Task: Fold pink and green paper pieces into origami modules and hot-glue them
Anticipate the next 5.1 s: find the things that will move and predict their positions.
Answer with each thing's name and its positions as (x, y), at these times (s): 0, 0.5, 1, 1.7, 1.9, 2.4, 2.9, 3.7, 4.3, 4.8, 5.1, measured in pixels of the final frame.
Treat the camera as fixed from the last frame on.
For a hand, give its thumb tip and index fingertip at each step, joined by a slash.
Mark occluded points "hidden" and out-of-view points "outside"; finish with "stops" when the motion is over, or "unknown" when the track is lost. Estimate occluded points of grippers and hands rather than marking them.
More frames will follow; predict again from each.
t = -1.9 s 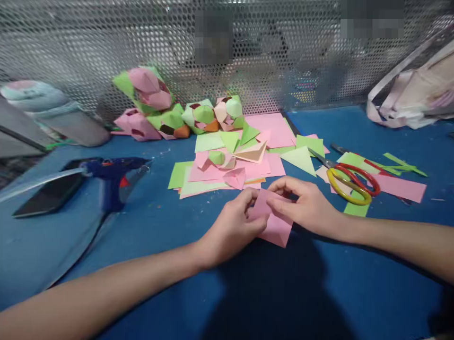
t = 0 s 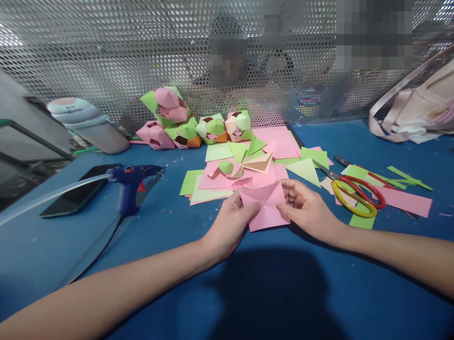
pink origami paper square: (265, 206) (265, 208) (273, 213) (271, 224) (270, 224) (271, 222) (274, 217) (267, 211) (277, 223) (274, 224) (271, 223)
left hand: (263, 205)/(267, 190) (264, 209)/(264, 196) (260, 211)/(265, 202) (256, 217)/(266, 210) (256, 218)/(266, 214) (255, 216)/(263, 211) (266, 216)/(268, 210) (263, 206)/(265, 201) (270, 211)/(275, 214) (272, 210)/(271, 218) (271, 208)/(272, 212)
right hand: (279, 206)/(276, 186) (279, 206)/(275, 186) (284, 206)/(273, 187) (282, 214)/(262, 201) (278, 216)/(262, 203) (285, 211)/(272, 200) (281, 201)/(275, 185) (280, 199)/(279, 185) (280, 201)/(279, 194) (276, 211)/(273, 206) (276, 210)/(272, 202)

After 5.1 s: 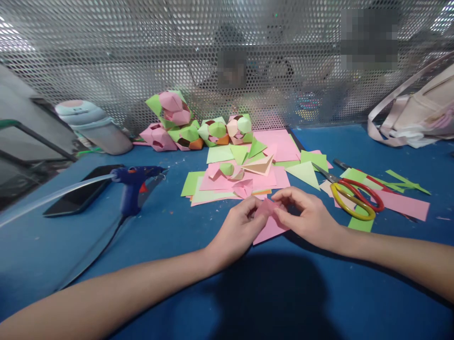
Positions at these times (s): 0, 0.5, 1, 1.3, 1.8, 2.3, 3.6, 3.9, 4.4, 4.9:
right hand: (276, 211)/(272, 203) (276, 213)/(274, 212) (281, 213)/(271, 215) (282, 218)/(271, 218) (285, 219)/(271, 220) (277, 215)/(272, 217) (280, 214)/(275, 218) (279, 216)/(276, 221) (279, 219)/(274, 223) (281, 210)/(277, 212)

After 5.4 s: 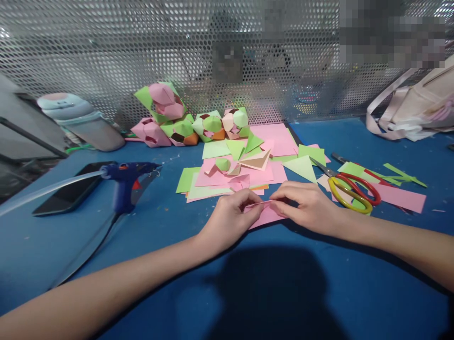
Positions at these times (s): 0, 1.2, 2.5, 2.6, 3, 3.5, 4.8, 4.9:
left hand: (262, 206)/(261, 208) (267, 208)/(265, 198) (261, 209)/(268, 196) (262, 207)/(268, 197) (260, 208)/(268, 198) (270, 206)/(271, 208) (268, 209)/(267, 213) (268, 209)/(268, 213)
right hand: (275, 202)/(271, 205) (274, 204)/(264, 199) (273, 200)/(268, 200) (274, 199)/(268, 200) (278, 202)/(268, 201) (276, 206)/(266, 205) (275, 204)/(268, 209) (275, 203)/(268, 209)

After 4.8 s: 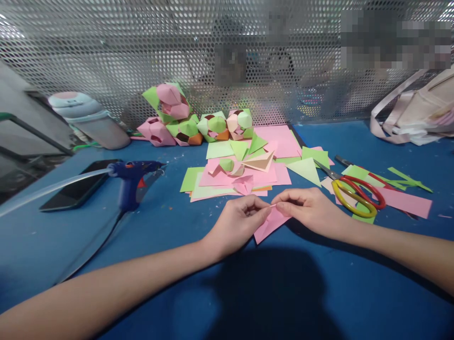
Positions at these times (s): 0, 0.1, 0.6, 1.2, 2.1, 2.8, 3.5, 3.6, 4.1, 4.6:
left hand: (273, 210)/(271, 215) (272, 210)/(272, 215) (274, 214)/(275, 217) (266, 212)/(270, 219) (265, 210)/(259, 211) (271, 208)/(264, 211) (267, 209)/(260, 214) (267, 208)/(261, 213) (268, 208)/(263, 213) (271, 211)/(268, 212)
right hand: (280, 205)/(272, 210) (279, 205)/(272, 210) (280, 206)/(279, 215) (282, 204)/(282, 212) (275, 212)/(272, 194) (280, 210)/(277, 215) (275, 210)/(276, 198) (279, 209)/(279, 207) (277, 211)/(277, 215) (274, 209)/(272, 211)

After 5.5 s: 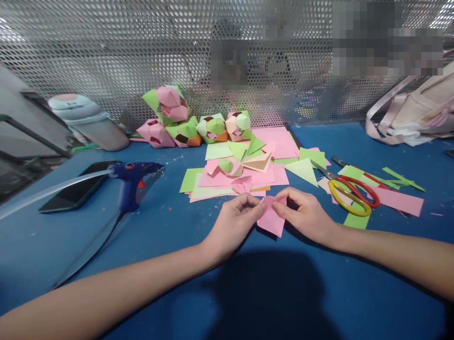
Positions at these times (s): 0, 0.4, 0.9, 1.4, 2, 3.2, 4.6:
right hand: (275, 204)/(275, 207) (274, 206)/(275, 206) (280, 207)/(275, 210) (279, 204)/(281, 206) (272, 204)/(272, 209) (274, 211)/(270, 211) (277, 214)/(277, 219)

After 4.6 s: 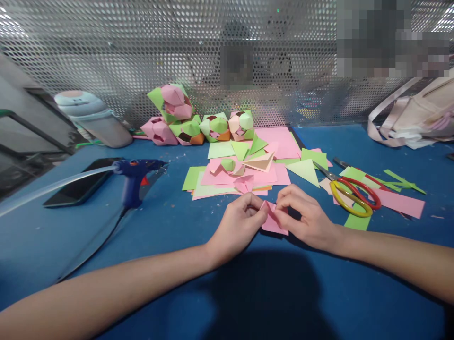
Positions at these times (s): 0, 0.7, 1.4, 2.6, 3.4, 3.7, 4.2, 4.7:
pink origami paper square: (274, 219) (275, 219) (278, 221) (276, 219) (276, 212) (275, 206) (269, 214) (269, 215)
left hand: (271, 206)/(264, 214) (268, 204)/(263, 212) (276, 209)/(272, 207) (270, 204)/(272, 210) (270, 202)/(259, 210) (274, 204)/(264, 202) (276, 205)/(266, 211) (275, 206)/(269, 210)
right hand: (280, 213)/(280, 218) (274, 208)/(275, 213) (277, 206)/(280, 215) (277, 206)/(276, 214) (282, 200)/(272, 200) (280, 200)/(278, 193) (280, 206)/(282, 210) (276, 208)/(274, 205)

